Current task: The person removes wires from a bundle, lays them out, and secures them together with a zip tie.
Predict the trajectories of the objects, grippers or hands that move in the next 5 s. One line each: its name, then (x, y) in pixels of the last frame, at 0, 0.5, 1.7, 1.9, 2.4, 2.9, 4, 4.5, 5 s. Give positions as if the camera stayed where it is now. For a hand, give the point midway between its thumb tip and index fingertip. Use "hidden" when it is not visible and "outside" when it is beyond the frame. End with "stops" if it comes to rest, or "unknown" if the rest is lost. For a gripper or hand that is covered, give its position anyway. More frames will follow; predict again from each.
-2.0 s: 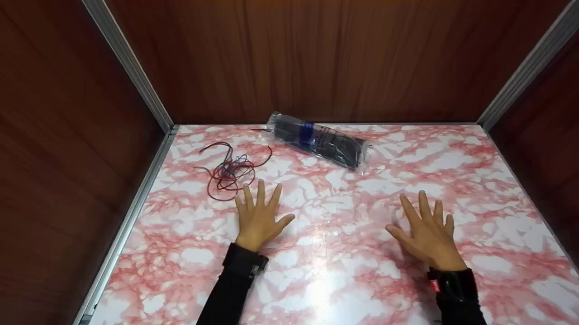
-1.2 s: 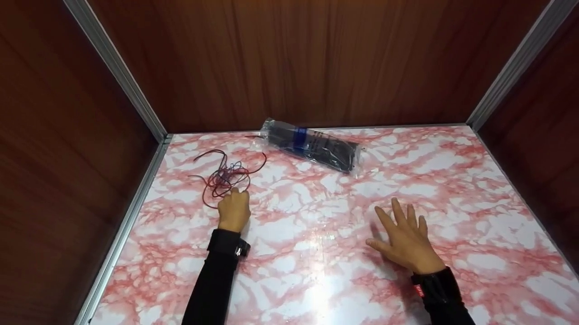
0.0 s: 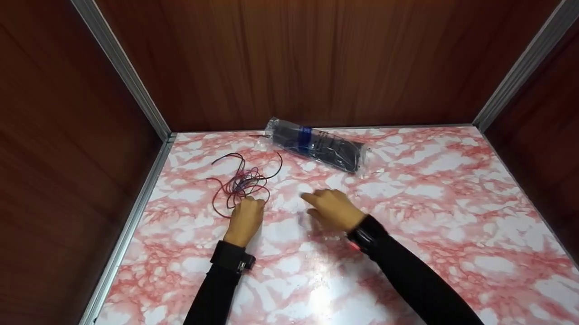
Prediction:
tangled bundle of colored wires: (242, 183) (250, 183) (267, 180) (269, 181) (281, 176) (292, 173) (308, 170) (314, 171) (319, 174)
red wire: hidden (270, 204) (279, 205) (281, 206) (277, 204) (267, 205) (270, 200) (272, 197) (284, 193)
black wire: hidden hidden hidden hidden hidden (282, 199) (305, 200) (319, 199) (338, 202)
red wire: hidden hidden hidden hidden hidden hidden (293, 206) (296, 204) (305, 212)
left hand: (267, 204) (266, 206) (263, 210) (263, 212) (253, 218) (243, 220) (227, 222) (213, 224) (220, 217)
right hand: (308, 203) (283, 203) (299, 188) (303, 190) (307, 187) (310, 184) (320, 178) (326, 177) (360, 169)

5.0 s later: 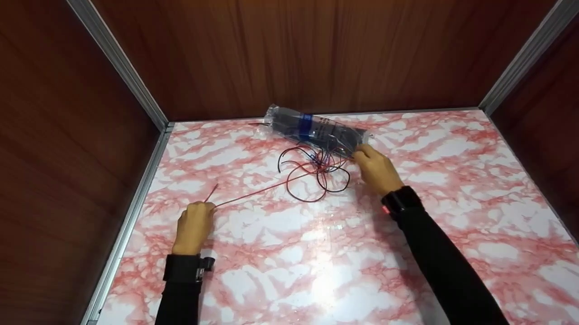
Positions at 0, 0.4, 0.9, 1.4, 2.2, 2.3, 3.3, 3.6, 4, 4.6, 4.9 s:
red wire: (285, 182) (308, 186) (327, 191) (325, 204) (326, 211) stops
black wire: (338, 190) (338, 190) (338, 190) (338, 190) (338, 190) (338, 190) (338, 190) (338, 190) (342, 192) (332, 192) (325, 192)
red wire: (306, 200) (306, 200) (306, 200) (306, 200) (306, 200) (306, 200) (306, 200) (306, 200) (306, 200) (302, 202) (279, 180)
left hand: (221, 208) (237, 201) (243, 200) (237, 214) (245, 215) (245, 215) (249, 207) (251, 206) (257, 206) (285, 199) (319, 190)
right hand: (362, 157) (392, 170) (421, 185) (427, 196) (429, 200) (426, 199) (393, 182) (364, 178) (359, 182) (344, 185) (335, 187)

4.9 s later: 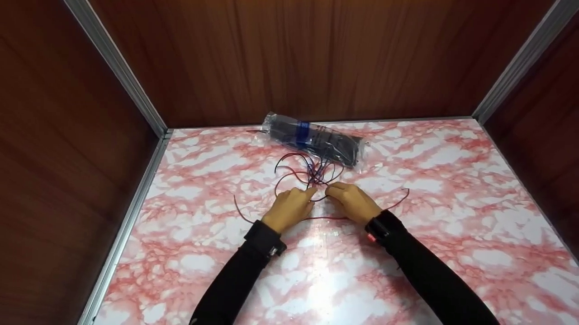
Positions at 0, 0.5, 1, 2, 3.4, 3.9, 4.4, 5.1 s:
tangled bundle of colored wires: (316, 172) (312, 171) (318, 173) (329, 176) (340, 178) (345, 179) (350, 179) (350, 180)
black wire: (321, 199) (316, 192) (314, 187) (307, 185) (297, 178) (297, 177) (301, 176) (314, 186)
red wire: (276, 187) (270, 179) (269, 172) (290, 178) (324, 216) (326, 217) (331, 223) (331, 223)
left hand: (316, 197) (306, 194) (288, 189) (270, 185) (238, 183) (233, 182) (237, 185) (241, 194)
right hand: (332, 194) (338, 187) (348, 184) (355, 181) (361, 174) (361, 168) (373, 164) (402, 171)

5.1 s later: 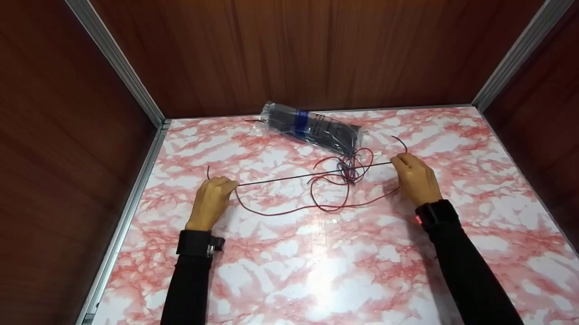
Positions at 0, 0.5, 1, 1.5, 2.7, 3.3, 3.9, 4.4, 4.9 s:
black wire: (313, 174) (320, 186) (323, 203) (326, 219) (323, 225) stops
red wire: (329, 211) (329, 211) (329, 211) (329, 211) (329, 211) (326, 204) (321, 188) (308, 180) (301, 165)
left hand: (241, 183) (242, 190) (247, 208) (251, 216) (275, 193) (283, 200) (315, 192) (284, 187) (258, 176)
right hand: (400, 159) (412, 175) (417, 194) (419, 202) (355, 191) (352, 188) (337, 179) (338, 171) (351, 155)

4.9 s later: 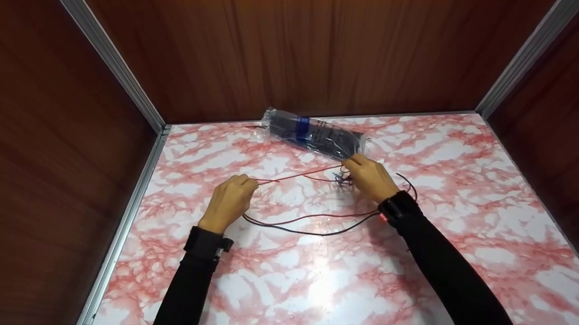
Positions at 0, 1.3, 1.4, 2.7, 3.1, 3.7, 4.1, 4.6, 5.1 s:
tangled bundle of colored wires: (344, 179) (350, 187) (350, 187) (350, 187) (350, 187) (350, 187) (347, 187) (336, 181) (331, 181)
red wire: (302, 174) (328, 199) (328, 205) (330, 223) (329, 226) (324, 229) stops
left hand: (258, 185) (258, 208) (258, 211) (263, 221) (265, 220) (268, 214) (279, 206) (326, 174) (327, 174)
right hand: (354, 164) (408, 190) (410, 194) (407, 213) (407, 211) (379, 190) (364, 188) (347, 177) (342, 174)

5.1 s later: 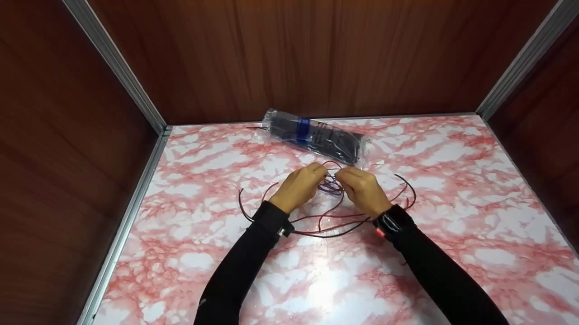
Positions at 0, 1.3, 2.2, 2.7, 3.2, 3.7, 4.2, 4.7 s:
tangled bundle of colored wires: (331, 182) (290, 182) (285, 181) stops
thin gray-brown wire: (331, 175) (327, 163) (336, 174) (333, 207) (329, 225) (330, 223) stops
left hand: (327, 175) (278, 164) (258, 169) (255, 208) (261, 225) (264, 222) (268, 219) (272, 220)
right hand: (342, 175) (384, 159) (421, 175) (420, 201) (415, 218) (410, 214) (408, 214) (398, 210)

